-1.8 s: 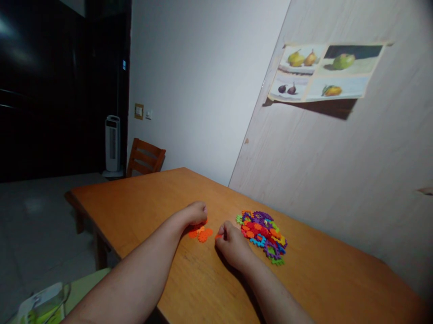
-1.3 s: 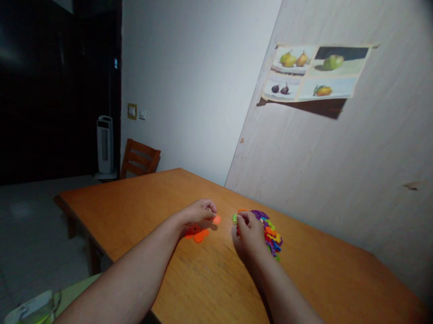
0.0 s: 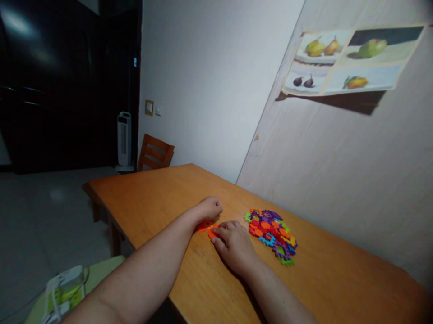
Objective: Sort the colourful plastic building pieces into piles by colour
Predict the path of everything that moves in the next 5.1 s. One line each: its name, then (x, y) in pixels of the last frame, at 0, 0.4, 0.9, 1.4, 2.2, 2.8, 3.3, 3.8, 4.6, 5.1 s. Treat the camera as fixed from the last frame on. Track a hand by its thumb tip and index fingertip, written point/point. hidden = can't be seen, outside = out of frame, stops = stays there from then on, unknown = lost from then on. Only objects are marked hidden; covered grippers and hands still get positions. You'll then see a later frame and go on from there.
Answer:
small orange disc: (217, 228) (217, 228) (222, 226) (228, 223) hidden hidden hidden hidden hidden hidden
left hand: (220, 214)/(219, 216) (221, 220)/(220, 221) (218, 232)/(216, 228) (229, 223)/(226, 222) (226, 201)/(222, 204) (224, 199)/(221, 204) (214, 216)/(212, 216) (218, 211)/(213, 213) (216, 192)/(212, 197) (216, 194)/(213, 198)
right hand: (214, 239)/(211, 235) (246, 217)/(244, 223) (231, 227)/(229, 227) (229, 227)/(229, 227) (218, 236)/(219, 231) (254, 217)/(254, 219) (214, 238)/(215, 235) unknown

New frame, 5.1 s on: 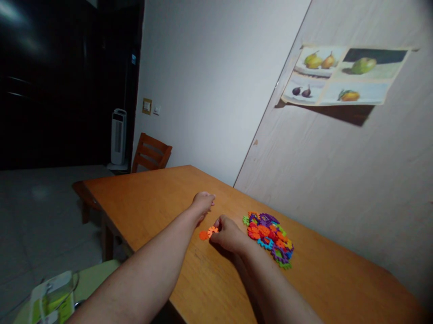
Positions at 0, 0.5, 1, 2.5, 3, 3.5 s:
orange flower gear: (212, 230) (247, 238) (283, 246) (283, 246) (283, 246) hidden
left hand: (216, 197)/(213, 200) (215, 197)/(213, 201) (216, 197)/(214, 201) (224, 203)/(220, 207) (223, 207)/(220, 212) (225, 206)/(221, 212)
right hand: (213, 240)/(215, 230) (267, 221)/(269, 217) (207, 238)/(210, 234) (284, 225)/(281, 226) (278, 213)/(276, 217) unknown

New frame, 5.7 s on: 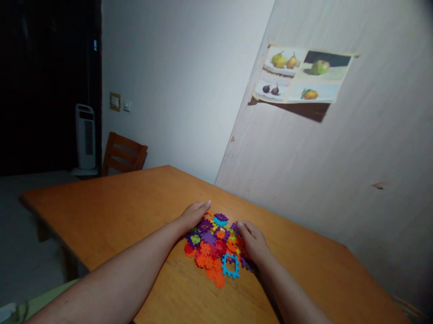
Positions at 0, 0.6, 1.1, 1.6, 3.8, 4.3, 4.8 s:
pile of colourful plastic pieces: (216, 247) (214, 247) (225, 255) stops
purple toothed square: hidden hidden (238, 229) (238, 229) hidden (254, 229) hidden
left hand: (211, 202)/(210, 212) (214, 208)/(211, 219) (210, 205)/(203, 214) (206, 185)/(207, 196) (220, 217)/(213, 213) (220, 222)/(215, 217) (229, 222)/(226, 213)

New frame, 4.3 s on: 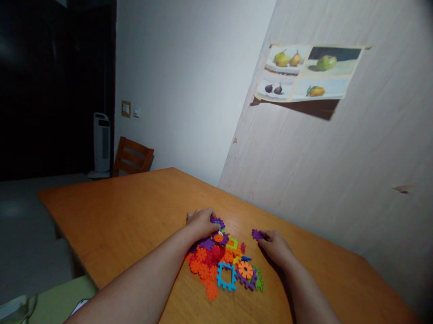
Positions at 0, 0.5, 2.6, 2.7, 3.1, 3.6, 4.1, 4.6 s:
purple lattice square: (218, 222) (229, 219) hidden hidden hidden hidden hidden hidden
purple lattice square: (221, 239) (221, 239) (221, 239) (221, 239) (222, 240) (225, 231) (230, 227) (227, 227)
left hand: (220, 226)/(215, 220) (229, 225)/(226, 215) (214, 210)/(212, 214) (213, 212)/(212, 215) (219, 220)/(219, 222) (224, 222)/(224, 223) stops
right hand: (259, 240)/(258, 237) (238, 230)/(241, 215) unknown

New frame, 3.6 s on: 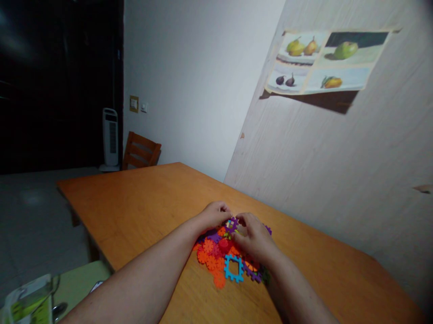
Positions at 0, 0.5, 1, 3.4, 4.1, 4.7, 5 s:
purple lattice square: (231, 225) (236, 221) (233, 221) (256, 220) hidden hidden hidden
left hand: (231, 216)/(230, 217) (230, 220)/(231, 216) (230, 218)/(230, 214) (219, 201)/(219, 203) (214, 197)/(212, 200) stops
right hand: (236, 234)/(235, 222) (239, 232)/(239, 219) (257, 225)/(258, 220) (258, 222)/(258, 217) (214, 245)/(212, 232) (216, 238)/(214, 243) (207, 248)/(210, 235)

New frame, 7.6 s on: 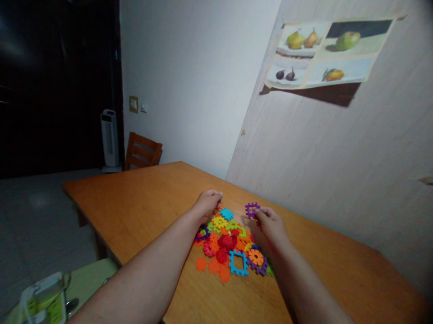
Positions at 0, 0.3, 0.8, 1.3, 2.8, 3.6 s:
orange flower gear: (256, 257) (256, 257) (254, 252) (246, 243) hidden (242, 251)
purple open square: (252, 211) (268, 223) hidden hidden hidden hidden
purple square frame: (258, 266) (258, 266) (259, 268) (252, 255) hidden hidden
purple square frame: (202, 233) (202, 233) (202, 233) (202, 233) (200, 230) (268, 225)
left hand: (225, 195)/(222, 200) (219, 194)/(218, 198) (223, 196)/(220, 201) (224, 196)/(220, 201) (214, 190)/(212, 193) (221, 196)/(220, 200)
right hand: (255, 210)/(255, 214) (273, 210)/(273, 211) (256, 268)/(258, 258) (246, 242)/(250, 235) (196, 238)/(205, 234) (268, 218)/(270, 224)

